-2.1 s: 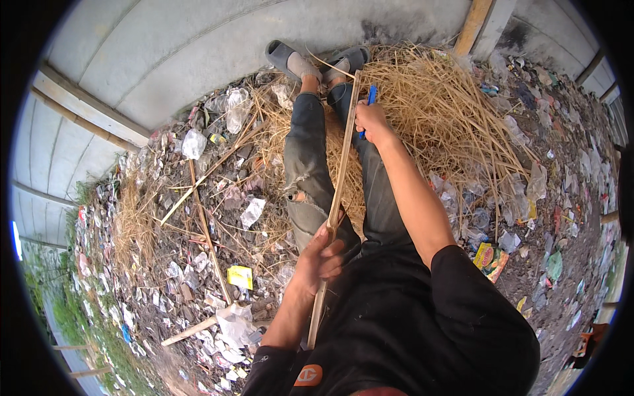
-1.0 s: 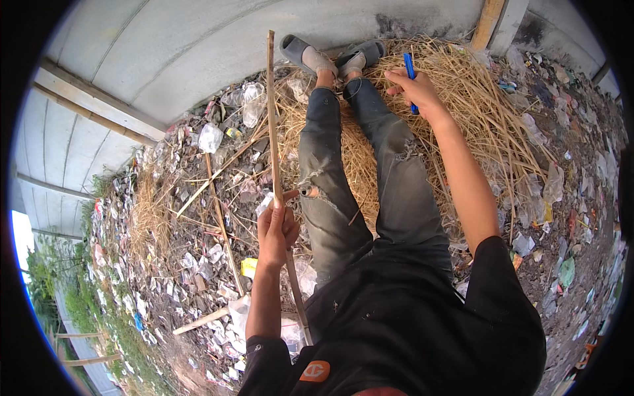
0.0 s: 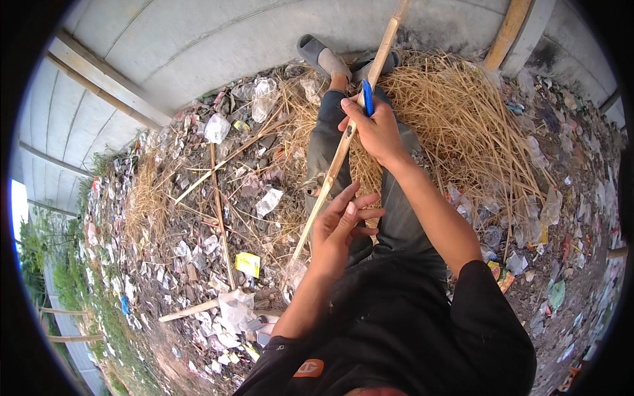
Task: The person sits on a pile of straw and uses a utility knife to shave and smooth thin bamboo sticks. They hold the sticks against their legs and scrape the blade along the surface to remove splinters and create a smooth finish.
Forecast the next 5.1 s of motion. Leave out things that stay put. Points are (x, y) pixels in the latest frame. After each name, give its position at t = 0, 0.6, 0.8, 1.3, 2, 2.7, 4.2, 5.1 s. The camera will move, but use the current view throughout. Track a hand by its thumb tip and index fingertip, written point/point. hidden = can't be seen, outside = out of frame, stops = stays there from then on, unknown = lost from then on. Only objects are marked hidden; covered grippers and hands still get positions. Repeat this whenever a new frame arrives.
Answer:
long thin bamboo strip: (344, 147) (343, 174) (326, 174) (319, 170) (314, 161) (274, 165) (315, 160) (322, 155)
blue utility knife: (369, 101) (365, 92) (361, 113) (334, 170) (327, 159) (351, 144) (327, 146) (333, 143)
left hand: (347, 204)/(352, 184) (333, 215)/(340, 215) (318, 203)/(333, 204) (317, 180)/(329, 181) (305, 172)/(320, 169) (272, 167)/(284, 165) (308, 158)/(321, 155) (316, 159)/(328, 155)
right hand: (343, 102)/(342, 109) (342, 87)/(342, 100) (346, 125)/(357, 134) (343, 170)/(344, 171) (320, 168)/(329, 175) (346, 149)/(343, 155) (323, 158)/(329, 161) (331, 148)/(340, 150)

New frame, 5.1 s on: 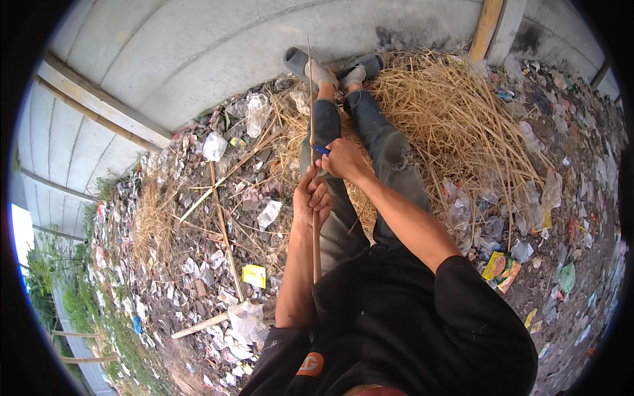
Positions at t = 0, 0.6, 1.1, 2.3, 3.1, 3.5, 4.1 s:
long thin bamboo strip: (313, 163) (304, 161) (310, 158) (243, 102) (311, 156) (311, 156) (318, 157)
blue utility knife: (324, 150) (347, 142) (345, 138) (392, 113) (379, 163) (377, 164) (380, 171)
left hand: (307, 167)/(319, 163) (307, 170)/(314, 169) (312, 179)/(316, 174) (252, 129)/(255, 124) (313, 170)/(316, 168) (313, 171)/(316, 170) (320, 171)/(322, 172)
right hand: (323, 155)/(331, 157) (343, 154)/(350, 154) (326, 141)/(332, 146) (390, 123)/(393, 124) (378, 172)/(380, 166) (376, 174)/(379, 165) (380, 178)/(374, 164)

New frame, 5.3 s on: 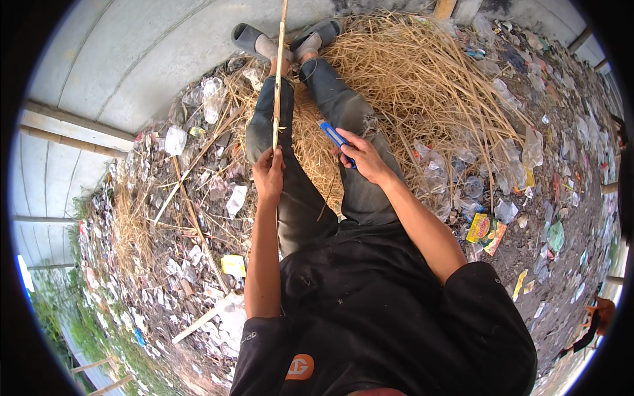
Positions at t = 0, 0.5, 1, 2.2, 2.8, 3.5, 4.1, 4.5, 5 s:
long thin bamboo strip: (275, 134) (277, 131) (276, 133) (282, 133) (296, 144) (294, 155) (275, 163) (279, 162) (289, 165)
blue utility knife: (339, 142) (337, 141) (336, 137) (327, 142) (308, 146) (311, 149) (289, 155) (293, 151) (313, 130)
left hand: (279, 149)/(282, 150) (280, 149)/(284, 150) (280, 149)/(284, 150) (280, 153)/(287, 148) (295, 163)/(305, 166) (295, 175)/(302, 172) (274, 179)/(287, 174) (277, 181)/(290, 177) (285, 187)/(298, 183)
right hand: (342, 147)/(336, 130) (344, 146)/(336, 131) (345, 143)/(339, 133) (338, 151)/(330, 134) (307, 150)/(325, 146) (309, 155)/(331, 148) (285, 160)/(297, 167) (291, 157)/(309, 151) (316, 133)/(330, 152)

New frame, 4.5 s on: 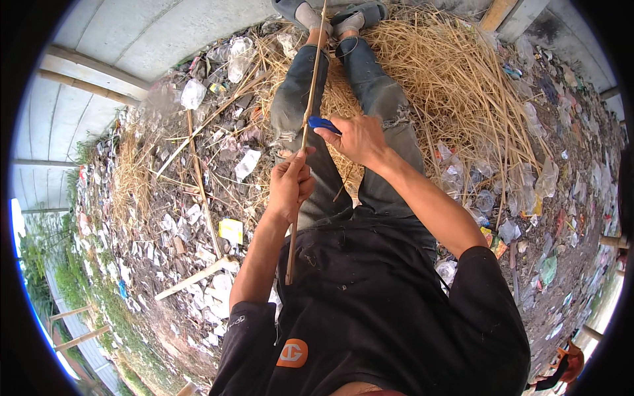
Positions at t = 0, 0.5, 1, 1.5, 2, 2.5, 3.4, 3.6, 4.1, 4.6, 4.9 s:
long thin bamboo strip: (305, 134) (316, 139) (309, 131) (294, 118) outside outside outside outside outside outside outside
blue utility knife: (324, 125) (351, 108) (472, 184) (439, 229) (439, 229) (439, 229) (439, 229) (439, 229) (439, 229) (439, 229) hidden
machete with wooden handle: (514, 273) (514, 273) (514, 273) (523, 287) (513, 282) (505, 246) hidden outside (386, 36) (335, 119) outside
left hand: (300, 152)/(314, 151) (307, 161)/(321, 159) (300, 159)/(308, 153) (272, 125)/(286, 126) outside outside outside outside outside outside outside
right hand: (319, 131)/(338, 129) (352, 112)/(361, 134) (463, 183)/(457, 192) (524, 246)/(527, 250) (505, 245)/(501, 254) (499, 239)/(500, 236) (372, 111)/(375, 77) (425, 64)/(415, 24) (371, 124)/(373, 104) (338, 148)/(341, 134) (350, 97)/(346, 81)

